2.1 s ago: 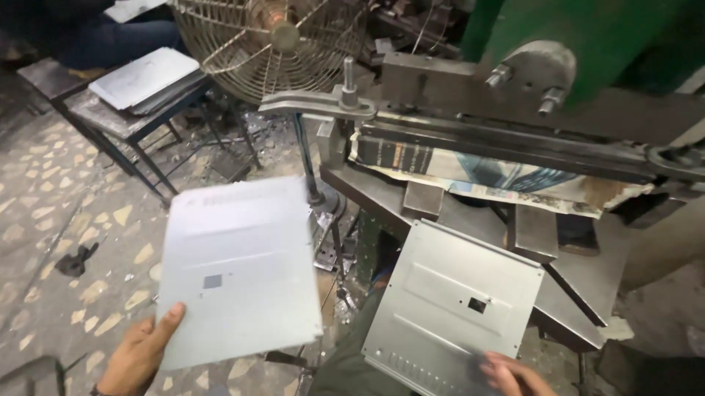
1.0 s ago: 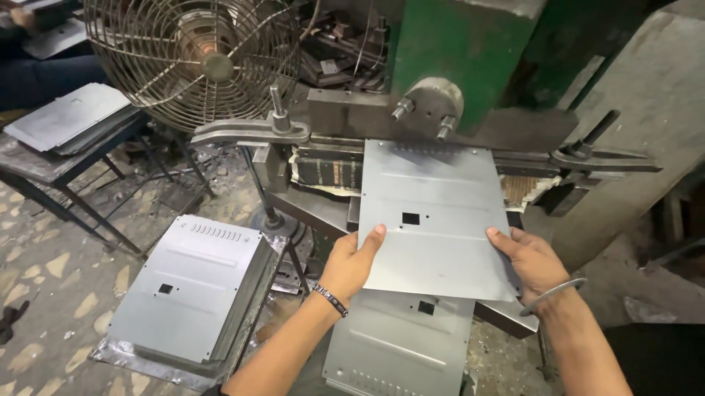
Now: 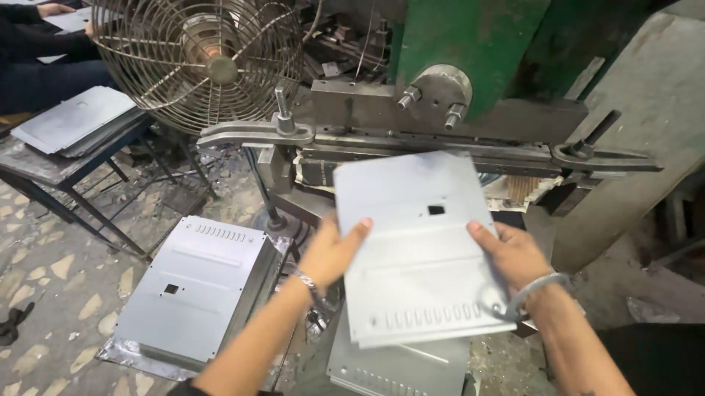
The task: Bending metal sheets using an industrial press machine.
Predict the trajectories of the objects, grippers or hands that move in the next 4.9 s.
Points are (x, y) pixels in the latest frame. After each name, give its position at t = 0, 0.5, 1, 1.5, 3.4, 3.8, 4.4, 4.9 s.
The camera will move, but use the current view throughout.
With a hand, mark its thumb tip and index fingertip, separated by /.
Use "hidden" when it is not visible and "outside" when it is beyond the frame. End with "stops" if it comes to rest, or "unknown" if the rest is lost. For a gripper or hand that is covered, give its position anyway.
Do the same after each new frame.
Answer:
grey vented metal sheet: (419, 244) (442, 218) (448, 220) (448, 228) (409, 341) stops
grey vented metal sheet: (192, 286) (192, 286) (192, 286) (192, 286) (208, 303) (428, 227) (432, 221) (433, 223)
left hand: (366, 219)/(345, 210) (385, 201)/(383, 197) (386, 201)/(379, 198) (380, 232)/(380, 224) (96, 375)/(98, 343) (370, 229)/(370, 257) (376, 219)/(380, 244) (378, 222)/(383, 237)
right hand: (470, 229)/(464, 236) (488, 210)/(481, 217) (489, 211)/(481, 220) (485, 233)/(476, 235) (449, 318)/(438, 321) (485, 226)/(477, 230) (487, 218)/(480, 223) (489, 217)/(483, 222)

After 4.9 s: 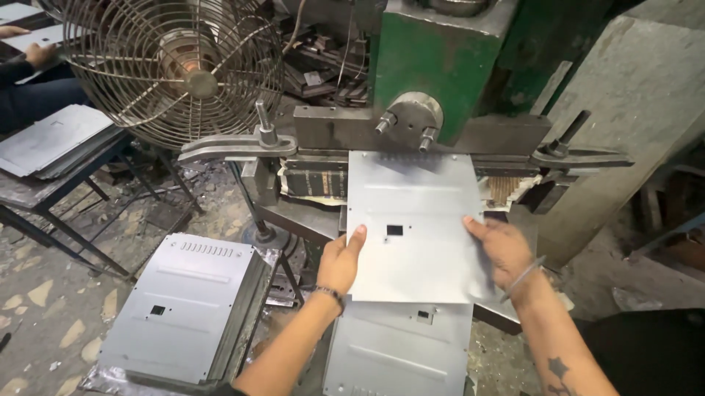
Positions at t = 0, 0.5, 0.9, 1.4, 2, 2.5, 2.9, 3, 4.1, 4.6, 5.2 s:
grey vented metal sheet: (416, 225) (375, 299) (407, 252) (416, 221) (418, 224) (409, 256) (387, 325) stops
grey vented metal sheet: (177, 307) (177, 307) (177, 307) (177, 307) (177, 307) (177, 307) (177, 307) (171, 311) (184, 362) (161, 305) (104, 372)
left hand: (362, 228)/(369, 242) (358, 287)/(362, 264) (357, 224)/(328, 214) (364, 196)/(367, 197) (365, 200)/(366, 200) (349, 227)/(346, 218) (178, 311)/(145, 312) (178, 352)/(139, 355) outside (113, 333)/(91, 338) outside
right hand: (470, 216)/(465, 221) (405, 276)/(402, 221) (448, 231)/(449, 240) (457, 209)/(461, 223) (457, 211)/(466, 226) (468, 248)/(469, 249) (502, 254)/(499, 258) (492, 254)/(488, 257) (452, 271)/(442, 275) (448, 281)/(439, 288) (440, 277)/(430, 283)

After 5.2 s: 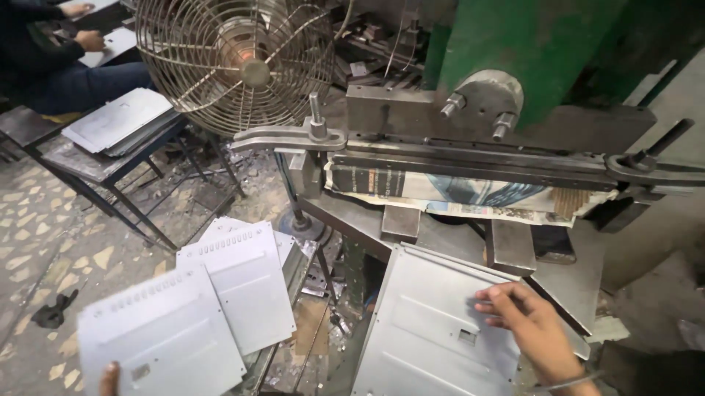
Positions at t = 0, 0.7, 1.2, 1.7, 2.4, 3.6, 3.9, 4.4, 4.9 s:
grey vented metal sheet: (161, 346) (482, 234) (488, 234) (487, 234) (456, 311) (491, 234) (489, 241) (457, 372) (457, 372)
grey vented metal sheet: (242, 286) (242, 286) (242, 286) (242, 286) (242, 286) (242, 286) (242, 286) (235, 297) (189, 336)
left hand: (150, 371)/(134, 365) (420, 219)/(423, 226) (421, 221)/(426, 222) (421, 222)/(427, 224) (431, 238)/(429, 196) (419, 206)/(405, 206) (418, 208)/(413, 206) (266, 260)/(235, 253) (88, 362)/(85, 336)
right hand: (495, 291)/(481, 296) (530, 215)/(522, 224) (529, 216)/(520, 222) (532, 216)/(533, 219) (472, 279)/(473, 275) (530, 225)/(523, 236) (531, 228)/(521, 234) (566, 290)/(566, 289) (532, 279)/(520, 285)

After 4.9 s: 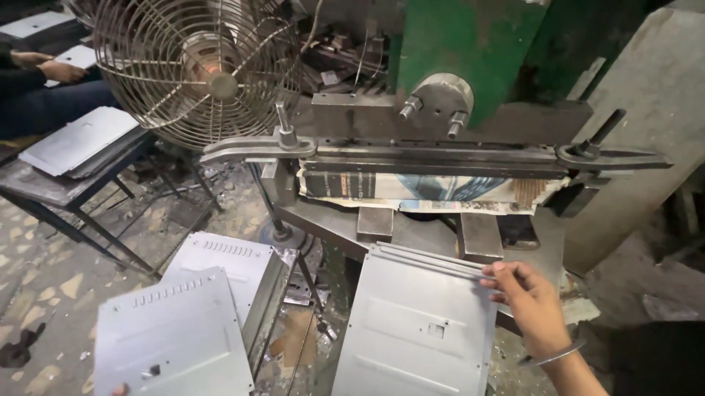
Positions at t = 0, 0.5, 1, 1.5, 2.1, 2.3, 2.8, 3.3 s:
grey vented metal sheet: (173, 352) (407, 250) (451, 227) (454, 224) (422, 324) (422, 291) (451, 221) (452, 221)
left hand: (66, 388)/(61, 361) (339, 260)/(354, 264) (396, 228)/(389, 255) (396, 228)/(386, 255) (387, 292)/(379, 277) (374, 222)/(341, 183) (394, 209)/(399, 208) (394, 209)/(400, 208)
right hand: (501, 267)/(490, 272) (475, 235)/(451, 242) (496, 213)/(489, 222) (497, 211)/(489, 220) (434, 304)/(445, 276) (449, 278)/(450, 280) (501, 213)/(491, 222) (500, 211)/(489, 219)

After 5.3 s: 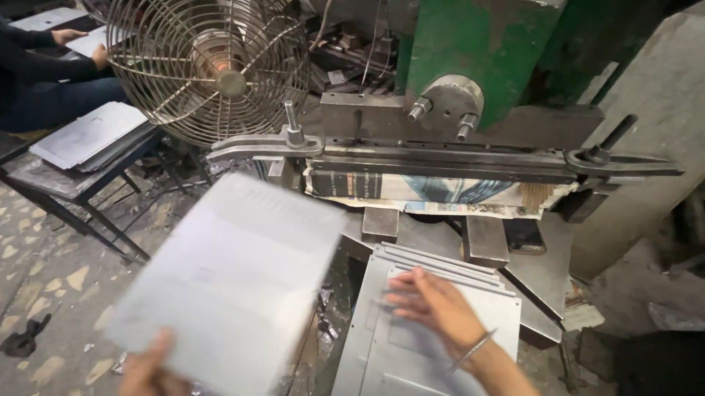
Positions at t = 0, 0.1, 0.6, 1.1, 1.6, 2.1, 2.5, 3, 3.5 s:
grey vented metal sheet: hidden (307, 275) (455, 253) (468, 226) (465, 230) (435, 326) (448, 273) (458, 221) (460, 223)
right hand: (423, 267)/(402, 280) (419, 264)/(395, 276) (513, 241)/(505, 240) (514, 212)/(514, 217) (510, 217)/(508, 217) (441, 303)/(436, 255) (490, 247)/(483, 255) (502, 207)/(503, 220) (503, 206)/(507, 219)

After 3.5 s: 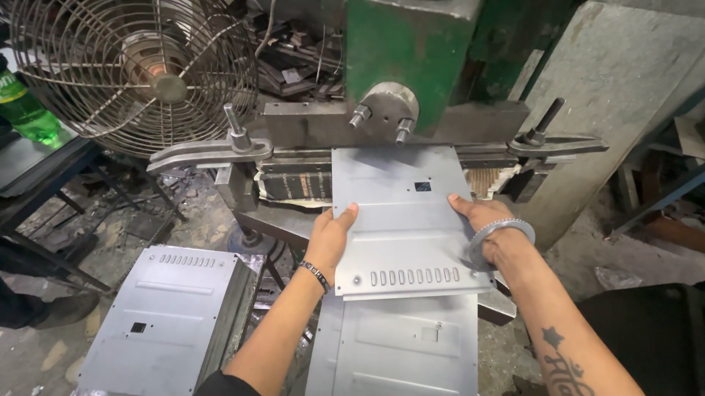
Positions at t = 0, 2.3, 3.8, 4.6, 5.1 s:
grey vented metal sheet: (407, 218) (390, 334) stops
grey vented metal sheet: (159, 322) (155, 348) (398, 226) (375, 287) (402, 222)
left hand: (352, 206)/(362, 207) (97, 366)/(97, 368) (350, 224)/(353, 227) (322, 246)/(279, 202) (353, 218)/(358, 218)
right hand: (452, 196)/(457, 208) (462, 268)/(453, 275) (452, 217)/(451, 220) (414, 260)/(418, 259) (452, 211)/(450, 218)

